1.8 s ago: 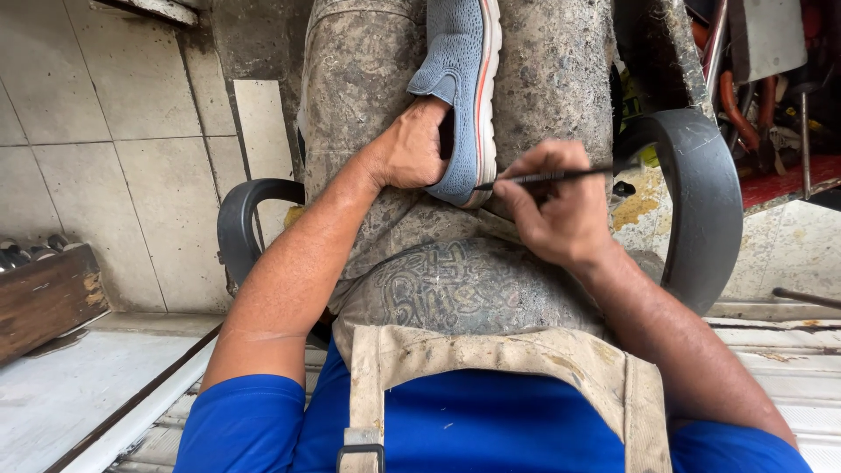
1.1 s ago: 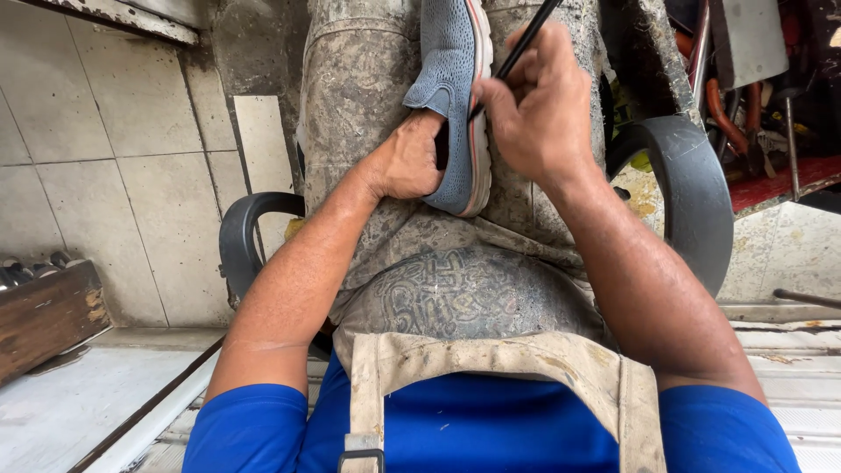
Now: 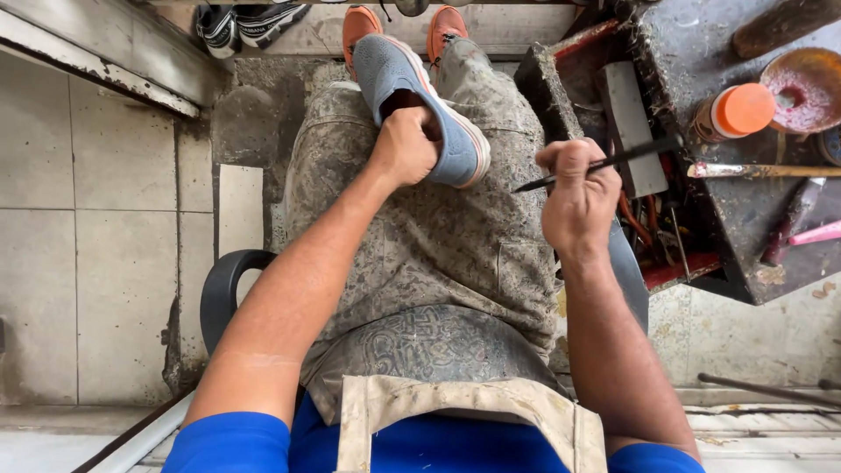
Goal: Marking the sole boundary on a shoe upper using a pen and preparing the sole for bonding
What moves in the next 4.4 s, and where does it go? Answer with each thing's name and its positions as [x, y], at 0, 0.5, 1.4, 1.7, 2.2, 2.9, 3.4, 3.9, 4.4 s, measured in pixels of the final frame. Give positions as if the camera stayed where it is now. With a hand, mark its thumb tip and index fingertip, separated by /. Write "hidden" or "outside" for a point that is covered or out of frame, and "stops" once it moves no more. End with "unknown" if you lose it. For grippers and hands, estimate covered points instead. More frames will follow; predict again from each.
blue-gray slip-on shoe: [418, 105] [421, 107] [423, 108] [422, 107] [418, 106] [416, 106] [419, 103] [408, 95] [436, 184]
black pen: [598, 164] [554, 153] [522, 220] [527, 216] [525, 104] [484, 69] [536, 194] [542, 207] [620, 103]
left hand: [452, 138]/[446, 139] [452, 137]/[449, 138] [445, 140]/[442, 145] [445, 140]/[442, 143] [453, 141]/[446, 141] [446, 139]/[446, 138] [434, 140]/[431, 144] [469, 144]/[492, 149] [460, 112]/[510, 112]
right hand: [574, 139]/[539, 161] [498, 144]/[506, 141] [487, 189]/[495, 193] [486, 190]/[493, 196] [487, 138]/[507, 109] [472, 102]/[481, 69] [494, 170]/[513, 178] [497, 180]/[513, 187] [535, 106]/[552, 103]

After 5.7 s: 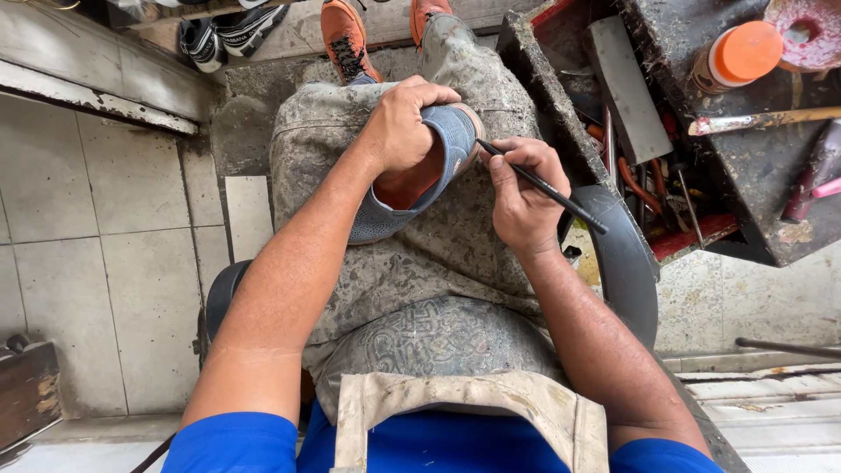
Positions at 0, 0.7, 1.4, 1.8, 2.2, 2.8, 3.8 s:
black pen: [541, 185] [528, 55] [464, 32] [556, 115] [551, 148] [519, 147] [515, 158]
left hand: [427, 120]/[459, 103] [428, 122]/[461, 101] [429, 120]/[461, 100] [428, 121]/[461, 100] [424, 113]/[451, 87] [429, 109]/[432, 88] [434, 159]/[446, 138]
right hand: [497, 156]/[508, 162] [490, 95]/[508, 66] [459, 72]/[455, 39] [496, 112]/[520, 109] [501, 123]/[518, 127] [478, 120]/[496, 129] [472, 127]/[483, 134]

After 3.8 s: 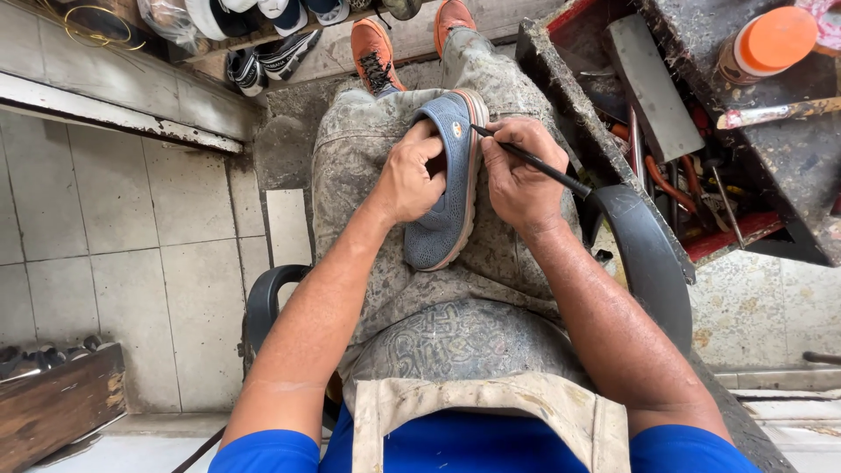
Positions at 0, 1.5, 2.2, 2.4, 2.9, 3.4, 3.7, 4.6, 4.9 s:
blue-gray slip-on shoe: [449, 181] [453, 182] [452, 182] [453, 180] [449, 161] [436, 158] [439, 158] [434, 161] [432, 163]
black pen: [531, 160] [528, 53] [523, 183] [518, 219] [491, 197] [491, 181] [587, 146] [497, 122] [508, 156]
left hand: [455, 165]/[465, 145] [452, 171]/[464, 144] [467, 169]/[467, 141] [465, 171]/[465, 142] [454, 139]/[444, 109] [456, 212]/[436, 146] [456, 222]/[430, 152] stops
right hand: [488, 132]/[499, 139] [483, 87]/[501, 70] [484, 155]/[504, 164] [480, 190]/[496, 201] [464, 236]/[490, 218] [471, 211]/[486, 202] [551, 132]/[522, 156] [454, 136]/[457, 135] [467, 170]/[469, 170]

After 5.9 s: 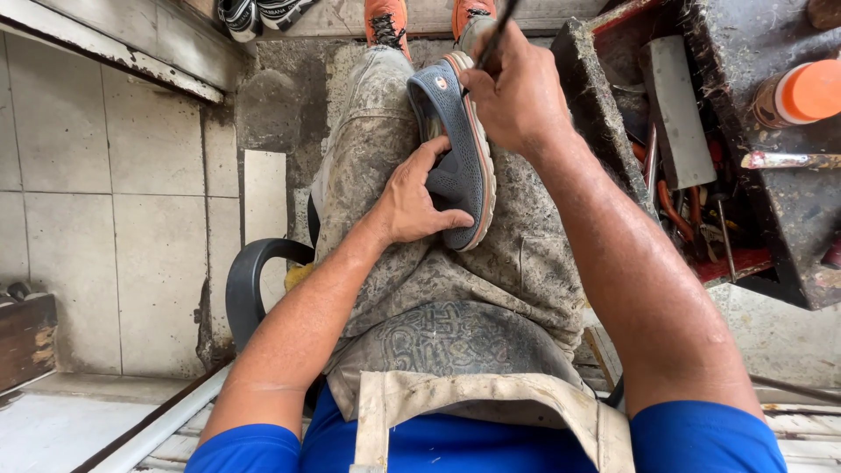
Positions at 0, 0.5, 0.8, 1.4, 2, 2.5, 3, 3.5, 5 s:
blue-gray slip-on shoe: [457, 151] [454, 150] [456, 151] [453, 152] [452, 147] [454, 152] [455, 153] [414, 212] [366, 319]
black pen: [493, 39] [541, 168] [533, 226] [522, 237] [507, 93] [502, 274] [477, 222] [565, 297] [551, 411]
left hand: [472, 221]/[451, 139] [476, 224]/[453, 139] [473, 223]/[450, 140] [470, 223]/[448, 142] [473, 222]/[449, 141] [470, 219]/[448, 141] [471, 207]/[453, 143] [427, 268]/[389, 201] [476, 393]/[486, 279]
right hand: [466, 71]/[479, 58] [492, 166]/[506, 166] [485, 208]/[501, 210] [484, 231]/[502, 225] [473, 115]/[492, 101] [471, 240]/[484, 250] [453, 249]/[498, 213] [501, 277]/[535, 256] [466, 376]/[482, 375]

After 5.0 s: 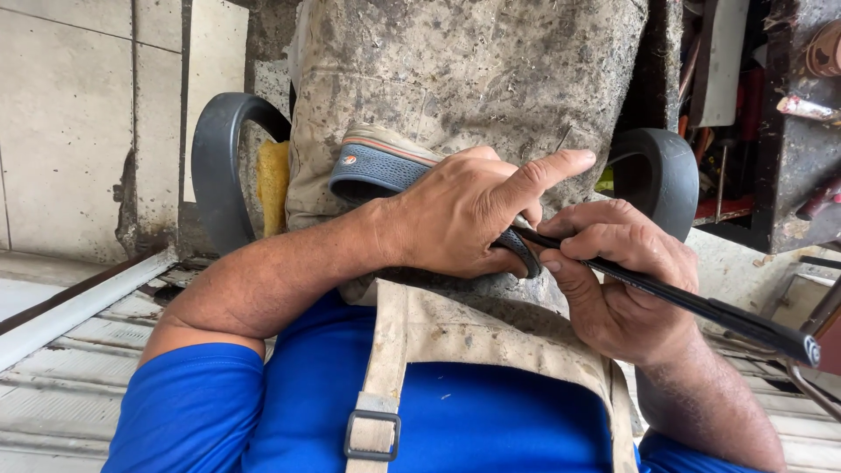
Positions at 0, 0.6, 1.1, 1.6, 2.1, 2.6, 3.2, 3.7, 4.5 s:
blue-gray slip-on shoe: [420, 184] [430, 182] [427, 180] [431, 182] [450, 184] [445, 184] [520, 212] [482, 223] [486, 232]
black pen: [657, 288] [693, 318] [653, 269] [677, 349] [679, 321] [658, 311] [606, 264] [769, 304] [714, 310]
left hand: [546, 274]/[579, 153] [534, 279]/[580, 153] [552, 263]/[582, 148] [535, 270]/[578, 156] [553, 275]/[585, 160] [549, 269]/[581, 159] [539, 242]/[566, 180] [520, 270]/[570, 163] [524, 287]/[593, 150]
right hand: [549, 252]/[571, 251] [600, 288]/[633, 288] [544, 240]/[566, 235] [591, 305]/[615, 309] [582, 279]/[609, 282] [566, 270]/[586, 273] [529, 277]/[578, 196] [703, 291]/[621, 232] [562, 262]/[589, 257]

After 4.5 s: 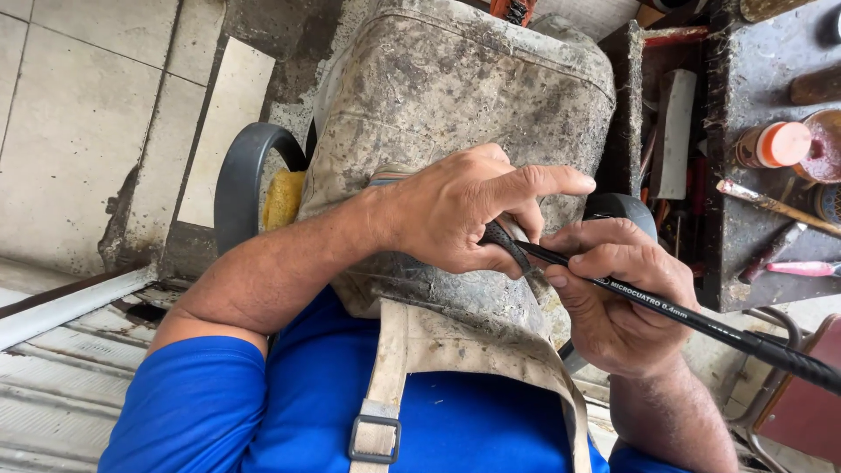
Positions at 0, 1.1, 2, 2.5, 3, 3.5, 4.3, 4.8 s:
blue-gray slip-on shoe: [497, 242] [500, 227] [495, 222] [485, 211] [479, 203] [463, 197] [514, 260] [518, 264]
black pen: [670, 310] [667, 315] [672, 308] [662, 332] [751, 305] [640, 351] outside outside
left hand: [525, 289]/[582, 184] [526, 273]/[583, 158] [527, 260]/[578, 140] [518, 238]/[564, 113] [534, 119]/outside [517, 112]/outside [623, 260]/[707, 55] [638, 282]/[716, 65]
right hand: [555, 272]/[577, 268] [552, 261]/[576, 265] [555, 260]/[579, 262] [571, 276]/[594, 282] [627, 214]/[650, 216] [564, 260]/[569, 269] [687, 183]/[747, 66] [676, 165]/[731, 63]

